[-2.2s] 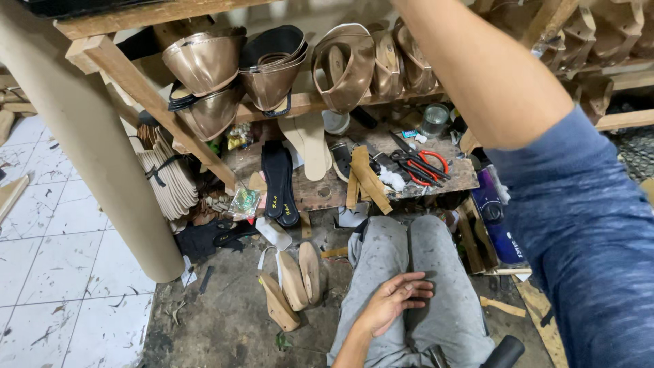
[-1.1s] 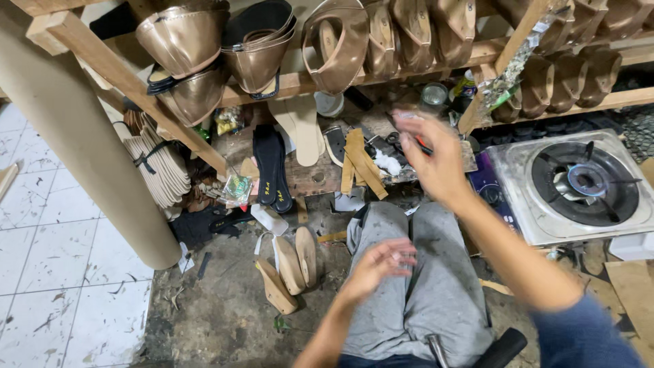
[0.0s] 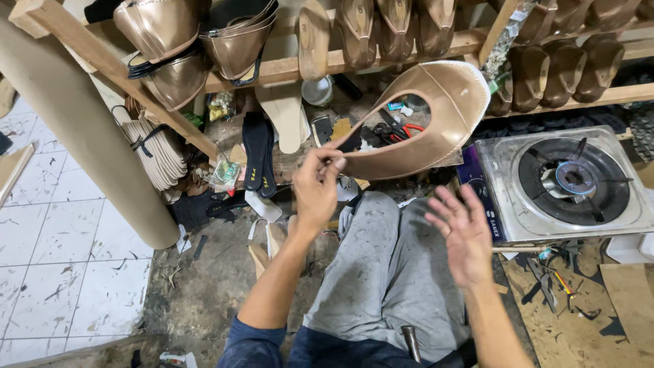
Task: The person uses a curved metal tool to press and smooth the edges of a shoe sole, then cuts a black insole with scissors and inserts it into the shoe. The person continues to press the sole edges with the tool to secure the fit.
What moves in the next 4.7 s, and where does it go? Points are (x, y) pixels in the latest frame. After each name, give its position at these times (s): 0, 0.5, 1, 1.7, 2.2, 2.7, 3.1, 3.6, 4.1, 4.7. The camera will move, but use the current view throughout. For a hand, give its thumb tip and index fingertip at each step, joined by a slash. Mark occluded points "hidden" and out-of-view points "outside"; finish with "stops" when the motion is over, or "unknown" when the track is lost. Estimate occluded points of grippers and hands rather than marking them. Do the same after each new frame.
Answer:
bronze leather shoe upper: (424, 121) (460, 190) (431, 246) (398, 144) (373, 135) stops
wooden shoe last: (313, 41) (314, 39) (311, 51) (381, 255) (381, 255) (396, 255) (395, 265) (387, 236) (397, 235) (373, 190)
black insole with cream underside: (254, 150) (254, 150) (254, 150) (254, 150) (254, 150) (257, 143) (245, 140) (330, 216) (364, 197) hidden
left hand: (343, 160)/(340, 155) (316, 36)/(293, 21) (312, 38)/(300, 27) (359, 224)/(364, 207) (290, 186)/(292, 174) (266, 158)/(248, 152) (262, 156)/(249, 148) (316, 210)/(350, 196) (364, 217)/(399, 205) (342, 155)/(393, 156)
right hand: (460, 220)/(462, 187) (483, 229)/(480, 210) (469, 257)/(464, 243) (432, 137)/(425, 130) (389, 236)/(381, 237) (391, 257)/(383, 261) (404, 275)/(392, 261) (391, 277)/(406, 239) (396, 277)/(413, 241) (397, 265)/(414, 226)

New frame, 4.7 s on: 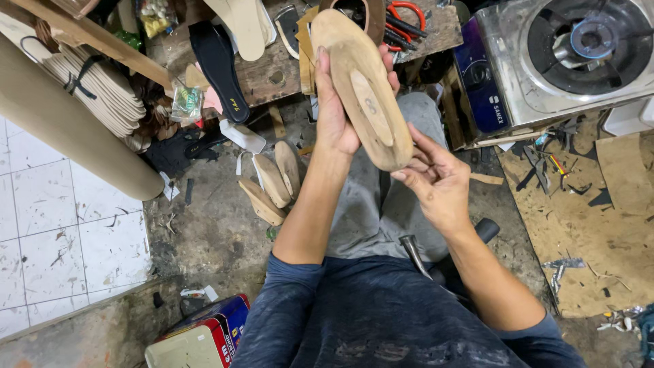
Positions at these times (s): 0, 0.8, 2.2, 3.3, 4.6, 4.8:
wooden shoe last: (361, 90) (361, 93) (391, 122) (401, 144) (396, 155) (399, 156)
black insole with cream underside: hidden hidden (360, 84) (399, 131) (394, 133) (394, 134)
left hand: (317, 53)/(379, 43) (316, 57)/(376, 49) (396, 131)/(384, 86) (392, 135)/(394, 126) (384, 149)/(387, 138) (387, 145)/(388, 136)
right hand: (396, 172)/(411, 126) (394, 171)/(408, 130) (415, 195)/(405, 164) (416, 167)/(394, 138) outside (422, 58)/(425, 63)

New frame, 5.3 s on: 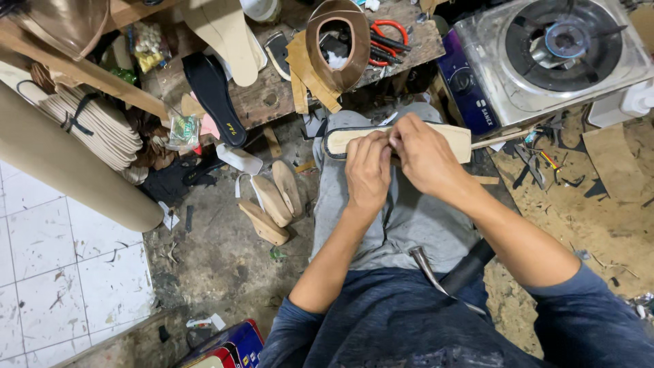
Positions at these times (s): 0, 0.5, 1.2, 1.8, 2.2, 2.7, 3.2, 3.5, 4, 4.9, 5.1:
wooden shoe last: (403, 168) (408, 168) (406, 165) (406, 166) (411, 168) (407, 167) (405, 168) (404, 168) (364, 75) (387, 125) (384, 149)
black insole with cream underside: (399, 142) (396, 145) (396, 144) (396, 145) (397, 146) (396, 146) (395, 144) (396, 147) (388, 115) (368, 37) (363, 66)
curved metal hammer with black handle: (462, 272) (460, 278) (442, 190) (434, 179) (457, 183) (432, 173) (440, 182) (453, 262) stops
left hand: (387, 147)/(387, 137) (387, 148)/(385, 143) (388, 149)/(387, 142) (388, 150)/(388, 143) (392, 152)/(385, 132) (394, 152)/(381, 126) (400, 168)/(386, 129) (377, 163)/(388, 132) (347, 78)/(385, 67) (368, 136)/(375, 99) (370, 115)/(364, 96)
right hand: (395, 139)/(397, 134) (481, 272)/(461, 245) (431, 194)/(440, 173) (426, 187)/(435, 163) (442, 187)/(451, 160) (425, 184)/(435, 157) (432, 193)/(435, 175) (462, 246)/(458, 241) (429, 221)/(434, 222) (412, 218)/(407, 176) (412, 231)/(403, 186)

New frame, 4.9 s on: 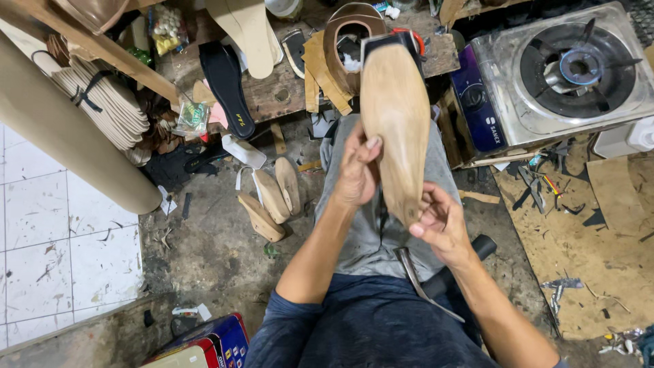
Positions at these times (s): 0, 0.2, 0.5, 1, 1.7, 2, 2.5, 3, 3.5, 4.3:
wooden shoe last: (395, 131) (390, 154) (392, 156) (376, 102) (388, 138) (374, 164) (377, 214) (381, 217) (381, 208) (383, 207)
black insole with cream underside: (386, 42) (378, 70) (384, 69) (379, 65) (373, 61) (357, 94) (370, 147) (375, 149) (375, 140) (376, 140)
red-handled scissors: (413, 43) (413, 43) (413, 43) (413, 43) (413, 43) (413, 43) (413, 43) (413, 43) (413, 43) (396, 55)
black metal pincers: (404, 54) (404, 54) (404, 54) (404, 54) (404, 54) (404, 54) (404, 54) (386, 50) (393, 57) (437, 45)
left hand: (376, 139)/(387, 104) (380, 119)/(376, 100) (384, 125)/(387, 86) (345, 45)/(386, 41) (379, 108)/(395, 79) (365, 123)/(358, 111) (370, 164)/(370, 161) (377, 166)/(376, 162) (377, 158)/(377, 154) (376, 157)/(376, 154)
right hand: (411, 226)/(409, 184) (409, 239)/(404, 194) (416, 244)/(399, 200) (464, 158)/(402, 157) (397, 222)/(397, 187) (383, 243)/(388, 208) (372, 102)/(384, 62) (389, 69)/(390, 46) (396, 74)/(404, 61) (407, 66)/(403, 50)

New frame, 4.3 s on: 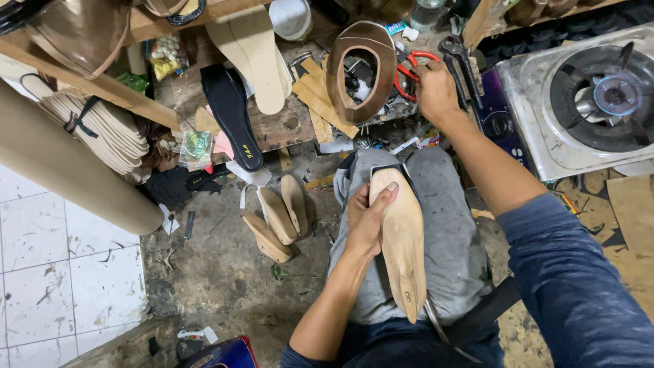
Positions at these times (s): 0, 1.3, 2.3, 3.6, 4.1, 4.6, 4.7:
wooden shoe last: (400, 241) (395, 244) (399, 261) (377, 268) (373, 217) (475, 226) (460, 238)
black insole with cream underside: (391, 169) (393, 156) (399, 176) (415, 212) (376, 164) (405, 250) (415, 254)
red-handled scissors: (411, 74) (457, 244) (466, 251) (489, 250) (476, 273) (642, 207) (606, 199)
left hand: (393, 189)/(391, 183) (390, 186)/(394, 172) (406, 213)/(408, 199) (421, 252)/(423, 233) (335, 167)/(332, 151) (425, 278)/(419, 233) (438, 292)/(435, 244)
right hand: (421, 83)/(417, 65) (451, 246)/(458, 219) (447, 245)/(465, 238) (479, 249)/(485, 235) (434, 302)/(439, 252) (543, 228)/(580, 177) (525, 218)/(551, 175)

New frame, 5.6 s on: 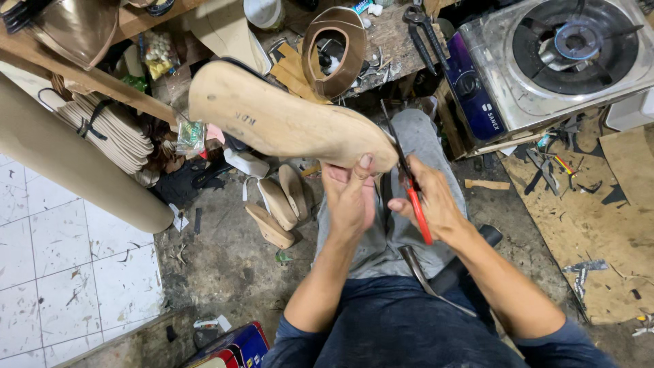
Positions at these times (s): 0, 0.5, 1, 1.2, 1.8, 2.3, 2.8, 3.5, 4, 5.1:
bronze leather shoe upper: (334, 53) (334, 53) (334, 53) (334, 53) (334, 53) (334, 53) (334, 53) (334, 53) (333, 52) (299, 35)
wooden shoe last: (291, 121) (288, 103) (303, 117) (331, 143) (327, 153) (368, 172) (363, 159) (393, 149) stops
black insole with cream underside: (250, 70) (257, 43) hidden hidden hidden hidden hidden hidden hidden hidden
red-handled scissors: (409, 184) (423, 182) (424, 132) (404, 61) (382, 42) stops
left hand: (367, 161)/(339, 134) (358, 157)/(334, 127) (361, 162)/(340, 137) (376, 182)/(358, 159) (371, 182)/(353, 160) (411, 188)/(414, 173) (424, 176)/(421, 116) (367, 158)/(346, 136) (326, 111)/(312, 93) (273, 72)/(276, 68)
right hand: (386, 205)/(406, 177) (405, 187)/(423, 186) (416, 127)/(429, 127) (407, 77)/(416, 67) (385, 119)/(388, 125) (423, 173)/(426, 171) (418, 153)/(428, 148) (441, 134)/(441, 134) (460, 143)/(472, 130) (467, 140)/(477, 127)

